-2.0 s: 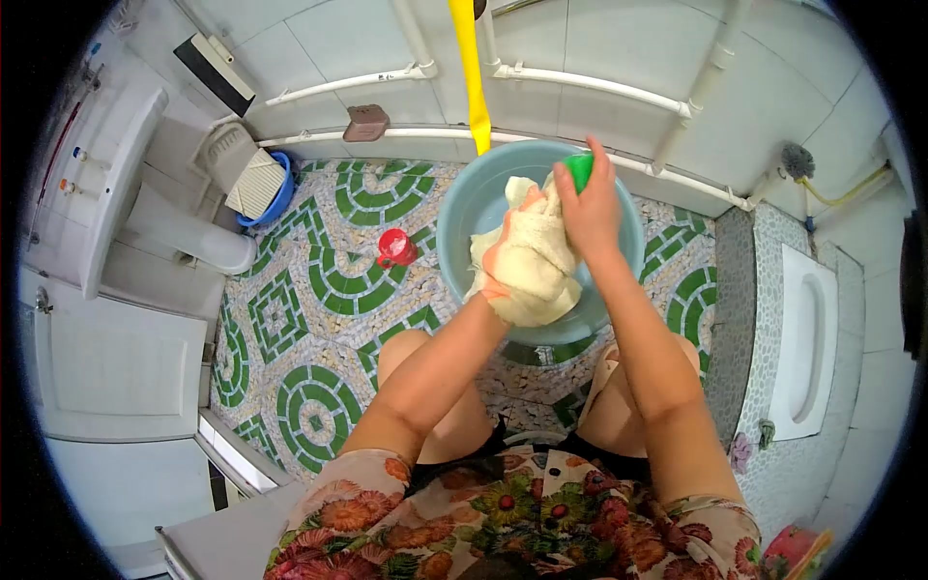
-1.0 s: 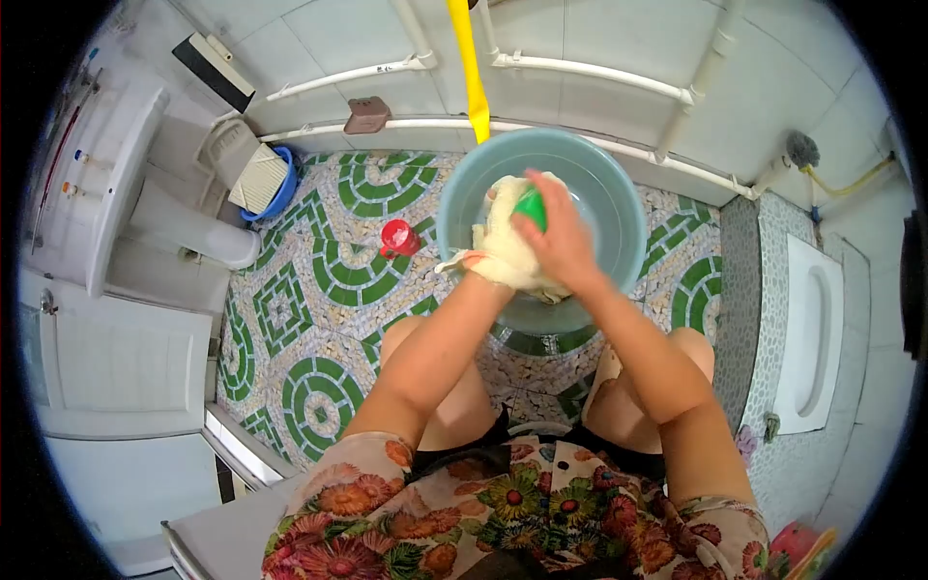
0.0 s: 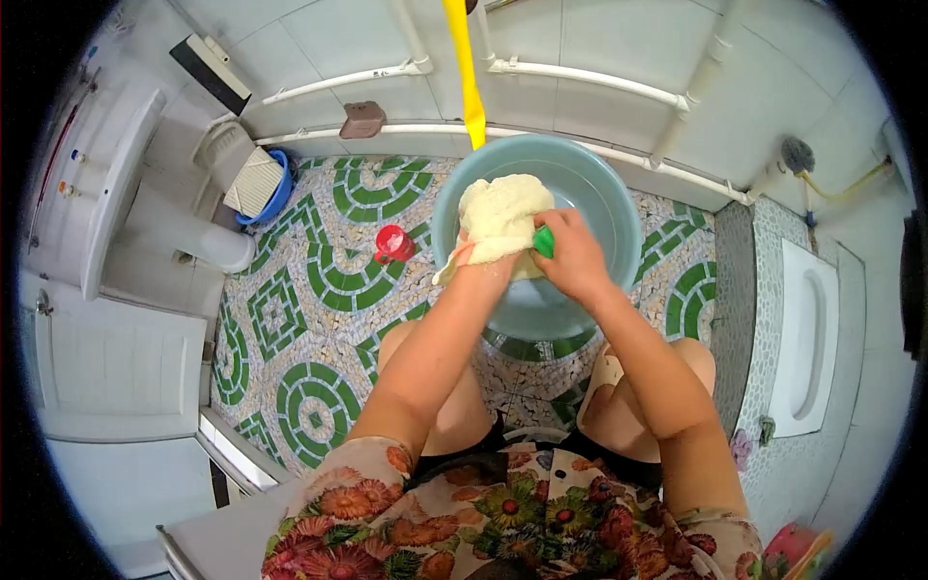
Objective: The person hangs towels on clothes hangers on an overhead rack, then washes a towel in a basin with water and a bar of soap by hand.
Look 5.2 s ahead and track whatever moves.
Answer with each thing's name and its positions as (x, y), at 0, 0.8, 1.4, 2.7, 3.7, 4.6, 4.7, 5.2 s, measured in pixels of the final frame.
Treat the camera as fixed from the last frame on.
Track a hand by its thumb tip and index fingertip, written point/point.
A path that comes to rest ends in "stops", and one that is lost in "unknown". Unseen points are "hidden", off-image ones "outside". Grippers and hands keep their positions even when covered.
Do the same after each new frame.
pale yellow towel: (499, 220) (515, 220) (498, 259) (499, 249) (508, 273) (522, 243) (519, 241) (513, 239)
green soap bar: (544, 242) (532, 297) (539, 188) (560, 201) (532, 204) (606, 179) (602, 198) (583, 192)
left hand: (536, 215)/(533, 203) (532, 216)/(546, 190) (524, 190)/(537, 166) (527, 199)/(543, 185) (532, 211)/(552, 191) (525, 222)/(549, 205) (530, 209)/(554, 192) (518, 185)/(544, 168)
right hand: (544, 249)/(543, 221) (491, 293)/(485, 280) (512, 193)/(547, 145) (553, 212)/(558, 182) (512, 203)/(531, 168) (598, 131)/(593, 114) (575, 144)/(578, 127) (559, 163)/(584, 151)

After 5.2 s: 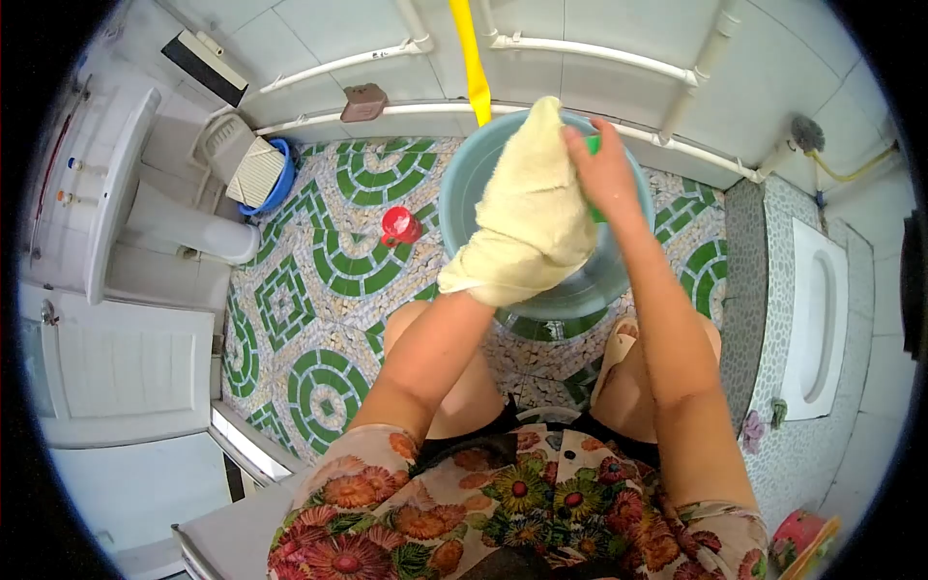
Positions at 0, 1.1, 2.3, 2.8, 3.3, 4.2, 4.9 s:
pale yellow towel: (525, 215) (528, 224) (516, 202) (528, 208) (520, 219) (538, 250) (527, 217)
green soap bar: (594, 167) (576, 168) (568, 205) (594, 142) (577, 223) (531, 182) (598, 162)
left hand: (528, 158)/(554, 141) (550, 180)/(574, 176) (565, 176)/(566, 140) (532, 165)/(547, 147) (544, 164)/(557, 158) (584, 207)/(579, 165) (579, 196)/(587, 157)
right hand: (569, 137)/(594, 124) (555, 173)/(574, 148) (540, 196)/(541, 166) (572, 138)/(597, 119) (548, 191)/(553, 177) (509, 181)/(528, 145) (577, 140)/(592, 126)

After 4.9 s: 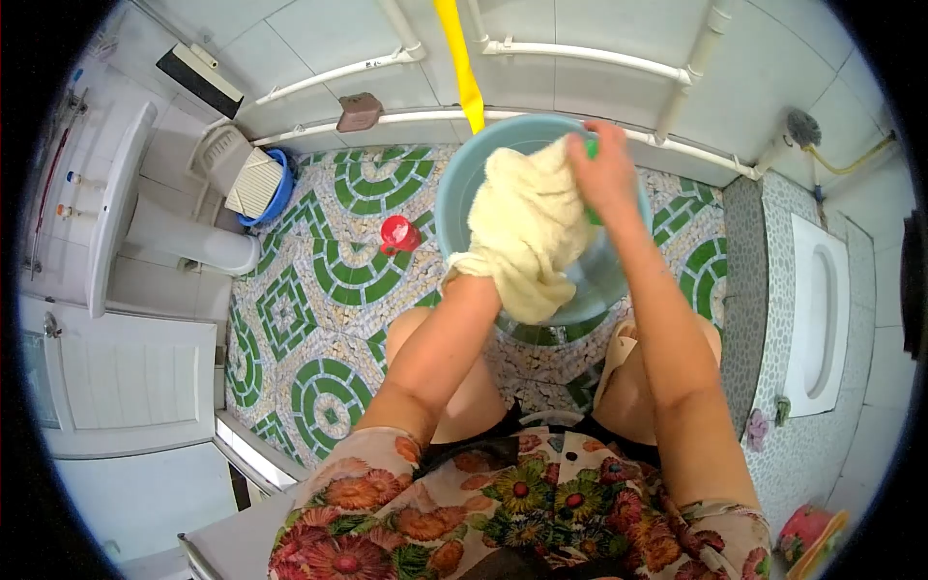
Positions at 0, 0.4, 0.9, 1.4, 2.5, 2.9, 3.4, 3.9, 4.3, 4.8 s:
pale yellow towel: (522, 225) (505, 210) (535, 255) (508, 192) (518, 220) (503, 233) (513, 197) (517, 196) (525, 191) (551, 219)
green soap bar: (592, 167) (607, 195) (509, 206) (601, 185) (558, 169) (531, 179) (591, 198) (610, 227) (552, 273) (585, 241)
left hand: (574, 202)/(580, 163) (550, 204)/(552, 154) (576, 211)/(570, 178) (551, 181)/(544, 163) (561, 194)/(553, 162) (555, 187)/(560, 164) (566, 191)/(554, 150) (569, 203)/(568, 157) (557, 191)/(545, 158) (555, 204)/(566, 184)
right hand: (570, 145)/(585, 130) (586, 154)/(590, 146) (501, 198)/(514, 146) (572, 171)/(578, 154) (539, 157)/(559, 134) (507, 180)/(521, 150) (568, 140)/(573, 133) (576, 172)/(583, 173) (542, 205)/(531, 193) (552, 189)/(564, 178)

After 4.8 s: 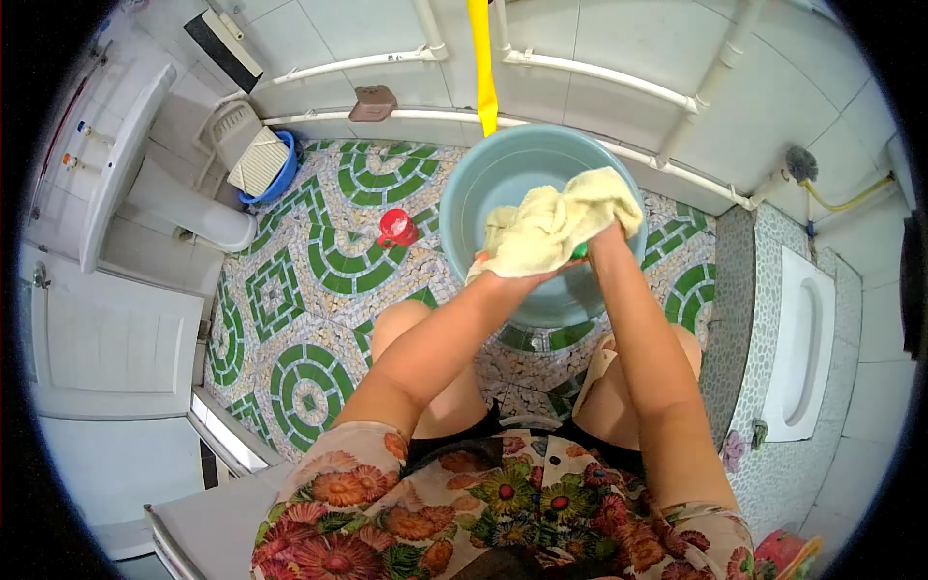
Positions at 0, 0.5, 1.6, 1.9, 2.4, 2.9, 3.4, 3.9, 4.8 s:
pale yellow towel: (551, 225) (573, 204) (521, 238) (531, 269) (502, 232) (508, 220) (506, 227) (499, 221) (534, 244)
green soap bar: (580, 251) hidden (594, 175) (516, 205) (529, 192) (564, 206) (542, 234) (534, 254) (579, 197)
left hand: (559, 208)/(570, 192) (597, 230)/(600, 187) (548, 202)/(576, 199) (573, 232)/(586, 222) (558, 204)/(557, 178) (529, 165)/(544, 172) (523, 182)/(534, 188) (518, 170)/(539, 197) (573, 181)/(593, 197)
right hand: (553, 198)/(566, 189) (573, 177)/(582, 153) (575, 143)/(594, 132) (505, 225)/(510, 186) (515, 200)/(531, 160) (544, 174)/(542, 171) (522, 204)/(522, 200) (507, 220)/(483, 211) (567, 167)/(590, 123)

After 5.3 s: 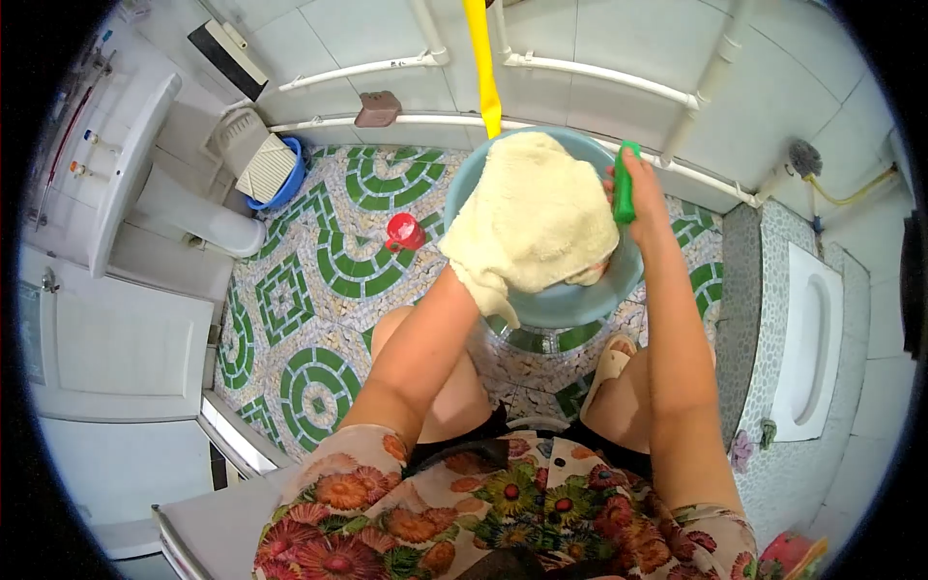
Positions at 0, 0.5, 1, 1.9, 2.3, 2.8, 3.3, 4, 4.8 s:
pale yellow towel: (529, 217) (500, 224) (498, 195) (527, 249) (542, 254) (517, 242) (532, 251) (507, 211) (525, 181)
green soap bar: (625, 183) (587, 212) (517, 247) (562, 176) (563, 192) (542, 177) (592, 182) (587, 201) (505, 234)
left hand: (527, 173)/(551, 189) (517, 166)/(542, 178) (546, 205)/(548, 180) (565, 245)/(577, 207) (588, 270)/(598, 240) (568, 220)/(562, 167) (554, 257)/(558, 216) (544, 202)/(546, 163) (559, 196)/(561, 162)
right hand: (624, 148)/(621, 155) (568, 198)/(566, 199) (499, 263)/(493, 222) (537, 192)/(558, 153) (550, 207)/(566, 172) (524, 184)/(546, 144) (601, 138)/(588, 149) (580, 154)/(567, 166) (494, 253)/(494, 197)

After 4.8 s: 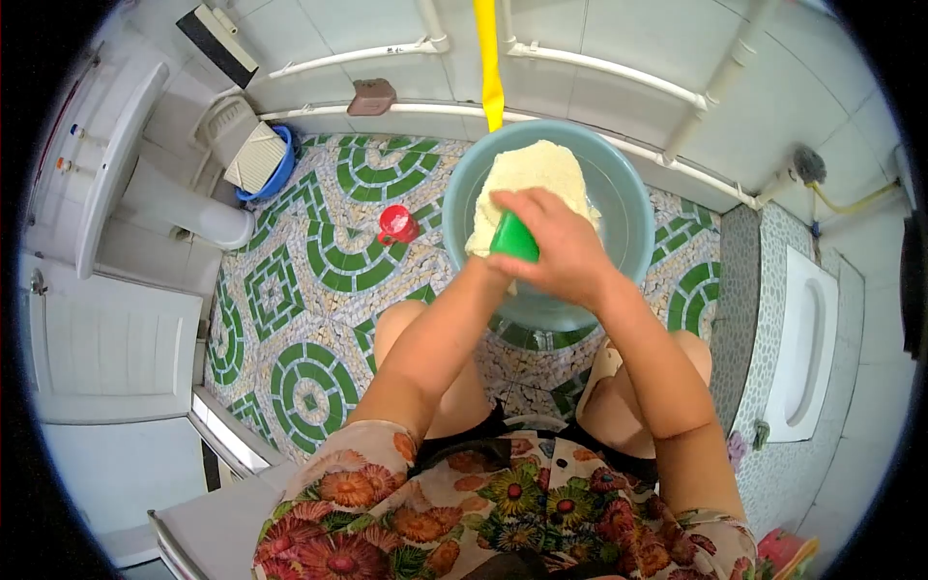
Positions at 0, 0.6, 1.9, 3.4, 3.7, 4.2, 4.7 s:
pale yellow towel: (534, 181) (525, 217) (537, 198) (514, 193) (529, 233) (523, 214) (521, 211)
green soap bar: (513, 239) (568, 195) (554, 286) (630, 188) (576, 179) (607, 162) (626, 192)
left hand: (571, 198)/(572, 161) (571, 193)/(580, 160) (573, 209)/(576, 176) (563, 206)/(554, 157) (583, 241)/(579, 195) (560, 201)/(548, 170) (556, 191)/(550, 157)
right hand: (502, 260)/(503, 199) (544, 207)/(566, 161) (531, 252)/(496, 222) (628, 137)/(627, 142) (564, 177)/(586, 144) (584, 161)/(610, 132) (636, 137)/(604, 149)

